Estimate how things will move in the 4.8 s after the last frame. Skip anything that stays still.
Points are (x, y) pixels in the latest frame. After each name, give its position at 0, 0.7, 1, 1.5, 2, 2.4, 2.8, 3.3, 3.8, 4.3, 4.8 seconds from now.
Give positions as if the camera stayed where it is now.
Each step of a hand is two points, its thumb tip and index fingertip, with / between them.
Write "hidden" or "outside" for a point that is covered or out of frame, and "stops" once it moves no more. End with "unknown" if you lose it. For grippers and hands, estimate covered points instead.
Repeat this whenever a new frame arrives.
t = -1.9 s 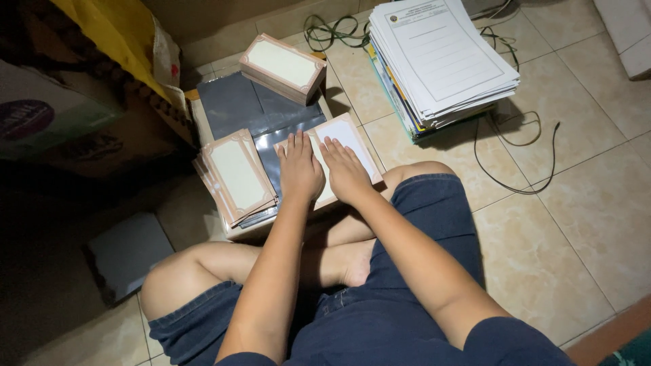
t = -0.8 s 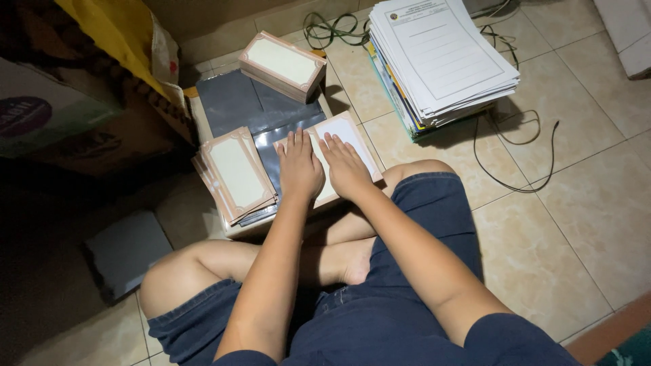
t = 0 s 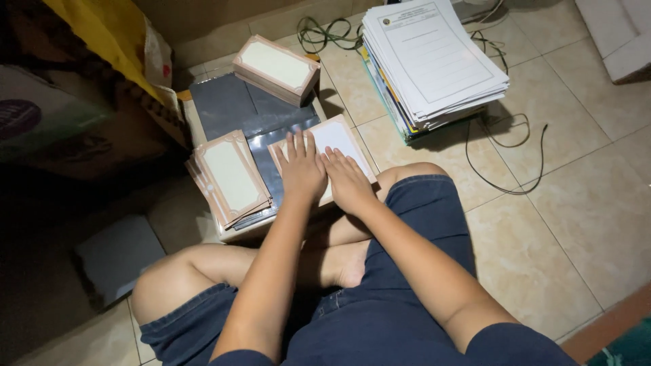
left hand: (319, 157)/(311, 135) (319, 171)/(311, 149) (319, 171)/(311, 149) (320, 172)/(312, 149) (320, 172)/(312, 149) (322, 160)/(314, 139) (319, 166)/(310, 145) (318, 159)/(312, 138) (319, 165)/(310, 143) (320, 160)/(312, 137) (325, 177)/(314, 154)
right hand: (335, 174)/(323, 155) (331, 172)/(318, 149) (338, 185)/(323, 162) (331, 179)/(319, 157) (331, 174)/(320, 152) (336, 177)/(325, 157) (334, 173)/(320, 153) (339, 183)/(326, 164) (338, 175)/(323, 158) (330, 162)/(318, 142) (322, 151)/(312, 132)

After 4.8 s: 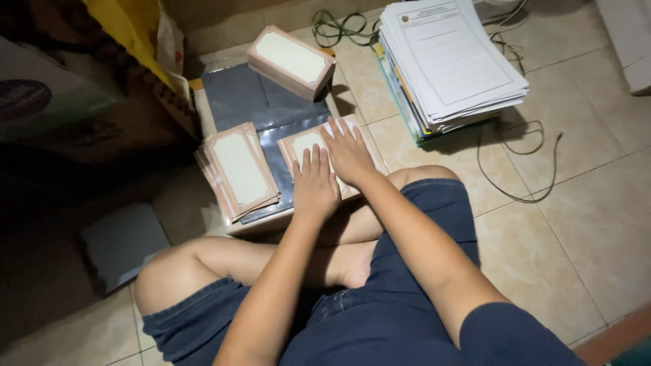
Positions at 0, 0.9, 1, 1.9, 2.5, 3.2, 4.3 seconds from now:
pink-bordered invitation card: (314, 169) (314, 165) (309, 167) (238, 168) stops
pink-bordered invitation card: (352, 132) (352, 132) (352, 132) (328, 160) (330, 159) (332, 154) (310, 166)
left hand: (333, 176)/(323, 151) (322, 209)/(342, 188) (314, 198)/(330, 171) (343, 195)/(330, 163) (335, 171)/(327, 162) (333, 163)/(329, 157) (328, 175)/(322, 152)
right hand: (331, 149)/(322, 129) (349, 157)/(370, 131) (350, 157)/(370, 134) (363, 154)/(366, 146) (360, 160)/(345, 153) (390, 163)/(371, 142) (346, 184)/(326, 165)

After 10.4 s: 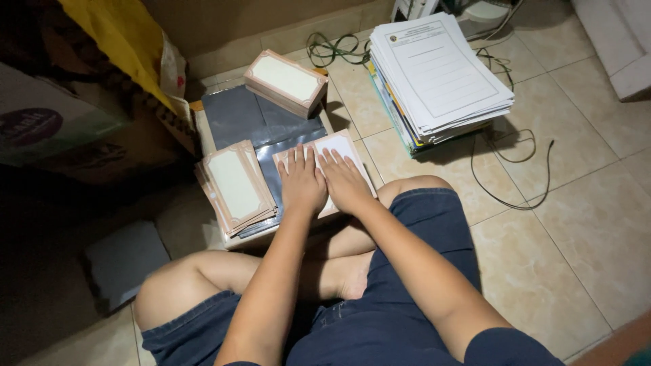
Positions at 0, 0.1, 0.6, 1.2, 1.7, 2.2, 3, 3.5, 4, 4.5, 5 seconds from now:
pink-bordered invitation card: (306, 182) (307, 182) (306, 181) (307, 182) (304, 179) (304, 182) (306, 183) (302, 177) (310, 177) (224, 164) (238, 182)
pink-bordered invitation card: (339, 147) (339, 147) (339, 147) (339, 147) (339, 147) (339, 147) (339, 147) (339, 147) (339, 147) (339, 147) (324, 164)
left hand: (318, 171)/(311, 151) (318, 171)/(310, 150) (318, 170)/(312, 150) (323, 178)/(317, 158) (321, 179)/(314, 158) (317, 173)/(307, 152) (317, 168)/(312, 147) (323, 189)/(314, 165) (342, 228)/(338, 190) (257, 203)/(257, 173) (330, 189)/(331, 169)
right hand: (328, 177)/(319, 156) (333, 186)/(322, 169) (320, 167)/(315, 145) (324, 177)/(321, 153) (325, 175)/(318, 152) (337, 193)/(322, 173) (337, 192)/(326, 171) (316, 159)/(310, 137) (344, 178)/(347, 157) (343, 177)/(349, 156) (342, 177)/(367, 158)

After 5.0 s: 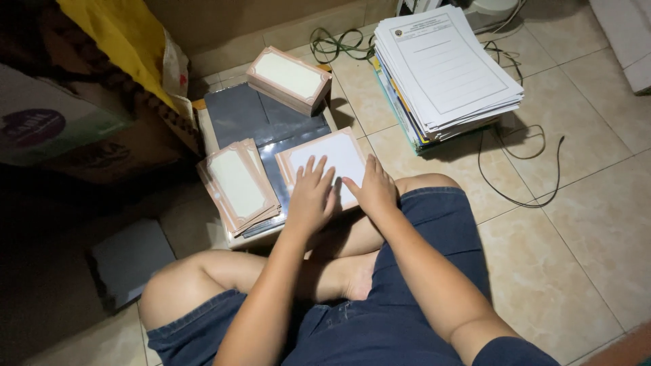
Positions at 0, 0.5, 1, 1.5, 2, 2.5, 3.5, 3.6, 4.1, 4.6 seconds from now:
pink-bordered invitation card: (327, 169) (330, 158) (326, 161) (322, 157) (310, 176) stops
left hand: (333, 190)/(334, 169) (335, 173)/(330, 161) (320, 168)/(323, 159) (322, 171)/(324, 160) (321, 178)/(321, 162) (322, 172)/(319, 149) stops
right hand: (345, 177)/(370, 157) (341, 176)/(341, 165) (340, 180)/(330, 167) (329, 191)/(321, 172) (346, 199)/(326, 177) (341, 186)/(327, 166) (336, 178)/(326, 158) (339, 180)/(328, 159) (339, 184)/(329, 164) (339, 186)/(329, 167)

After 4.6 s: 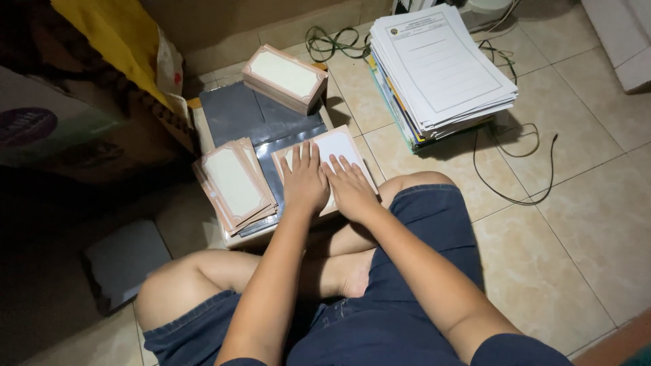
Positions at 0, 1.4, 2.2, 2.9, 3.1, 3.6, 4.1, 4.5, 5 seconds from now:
pink-bordered invitation card: (305, 178) (307, 175) (308, 176) (238, 183) stops
pink-bordered invitation card: (339, 148) (339, 148) (339, 148) (339, 148) (339, 148) (325, 170) (319, 167) stops
left hand: (321, 168)/(315, 147) (324, 183)/(314, 160) (340, 226)/(336, 184) (261, 202)/(273, 181) (278, 207)/(275, 186) (334, 193)/(330, 171) (314, 175)/(324, 171) (323, 178)/(325, 169) (323, 178)/(325, 168)
right hand: (335, 184)/(325, 166) (326, 168)/(316, 149) (342, 177)/(336, 167) (337, 181)/(335, 168) (338, 180)/(335, 167) (356, 177)/(364, 162) (329, 197)/(323, 183) (328, 200)/(322, 186) (333, 202)/(325, 181)

